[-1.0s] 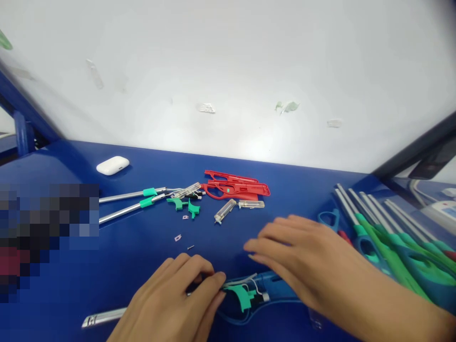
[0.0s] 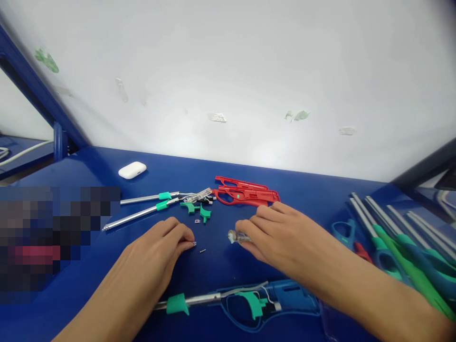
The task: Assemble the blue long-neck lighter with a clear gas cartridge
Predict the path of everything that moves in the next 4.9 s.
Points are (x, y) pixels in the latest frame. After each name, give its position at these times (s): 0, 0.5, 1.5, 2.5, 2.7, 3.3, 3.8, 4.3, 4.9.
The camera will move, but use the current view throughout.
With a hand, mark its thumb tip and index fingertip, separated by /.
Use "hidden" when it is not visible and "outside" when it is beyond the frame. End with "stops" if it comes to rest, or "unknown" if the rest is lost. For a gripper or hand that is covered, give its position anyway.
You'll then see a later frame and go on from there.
clear gas cartridge: (240, 237) (242, 244) (234, 262) (233, 263) (234, 265) (237, 264) (228, 287) (225, 284) (281, 229)
small white plastic valve lever: (194, 244) (194, 245) (219, 258) (222, 264) (223, 266) (224, 268) (220, 291) (217, 291) (268, 223)
left hand: (190, 236)/(190, 245) (194, 238)/(192, 246) (218, 255)/(224, 257) (221, 255)/(211, 269) (217, 257)/(197, 274) (216, 259)/(189, 286) (221, 271)/(175, 298) (217, 263)/(173, 295) (243, 282)/(253, 274)
right hand: (246, 234)/(245, 237) (243, 242)/(245, 244) (249, 255)/(238, 259) (251, 255)/(237, 259) (250, 258)/(237, 263) (256, 256)/(230, 249) (247, 280)/(223, 269) (247, 278)/(223, 266) (284, 243)/(275, 249)

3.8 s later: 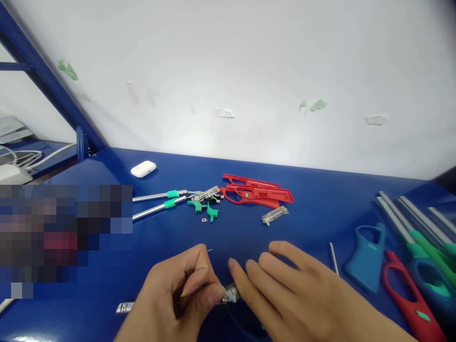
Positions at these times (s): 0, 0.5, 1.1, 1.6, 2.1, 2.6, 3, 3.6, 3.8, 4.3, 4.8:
blue long-neck lighter body with green trigger: (246, 314) (246, 314) (267, 309) (257, 307) stops
clear gas cartridge: (234, 292) (231, 289) (293, 232) (279, 278) (279, 282) (281, 274) (281, 276) (282, 279) (281, 277) (281, 279) (279, 288)
small white plastic valve lever: (225, 295) (222, 296) (279, 225) (264, 278) (261, 283) (265, 275) (264, 278) (265, 281) (264, 278) (263, 281) (259, 287)
left hand: (226, 274)/(178, 299) (222, 266)/(176, 296) (250, 287)/(262, 280) (239, 285)/(250, 293) (241, 278)/(254, 284) (238, 282)/(258, 280) (269, 287)/(264, 272) (239, 279)/(260, 284) (241, 280)/(261, 285) (241, 275)/(260, 284) (239, 279)/(254, 292)
right hand: (255, 285)/(230, 271) (255, 285)/(229, 268) (298, 248)/(286, 253) (273, 275)/(291, 292) (269, 280)/(281, 302) (271, 286)/(272, 294) (273, 290)/(265, 285) (271, 293)/(267, 293) (274, 290)/(266, 288) (269, 292)/(275, 304) (268, 298)/(272, 308)

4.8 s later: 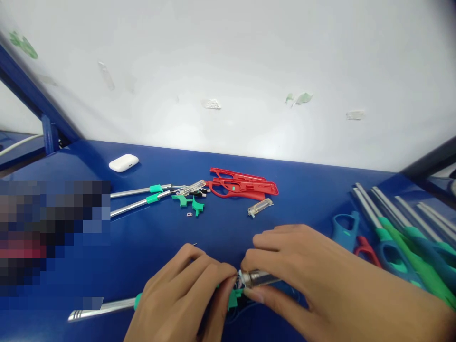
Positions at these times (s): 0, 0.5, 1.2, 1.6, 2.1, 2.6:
clear gas cartridge: (259, 277) (261, 270) (258, 274) (259, 271) (255, 274) (258, 264)
small white plastic valve lever: (241, 278) (243, 272) (242, 275) (243, 272) (240, 274) (245, 266)
left hand: (221, 272)/(235, 283) (220, 273)/(236, 282) (219, 280)/(237, 287) (222, 270)/(237, 279) (215, 272)/(234, 281) (222, 274)/(243, 273)
right hand: (248, 288)/(253, 297) (250, 281)/(255, 290) (250, 283)/(251, 292) (251, 277)/(251, 284) (249, 284)/(248, 288) (258, 279)/(245, 265)

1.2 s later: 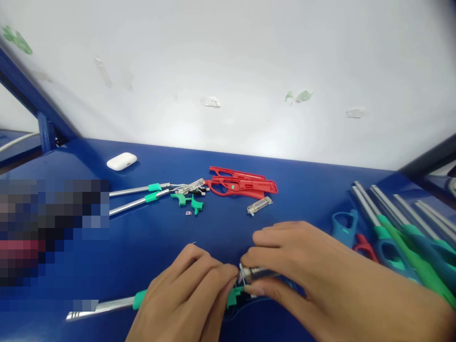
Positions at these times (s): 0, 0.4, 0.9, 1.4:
clear gas cartridge: (258, 273) (259, 269) (255, 272) (258, 262)
small white plastic valve lever: (242, 274) (242, 271) (240, 273) (245, 264)
left hand: (219, 279)/(237, 285) (222, 268)/(237, 277) (215, 271)/(233, 279) (222, 273)/(242, 271)
right hand: (250, 282)/(251, 290) (251, 276)/(251, 283) (249, 282)/(247, 287) (258, 277)/(245, 264)

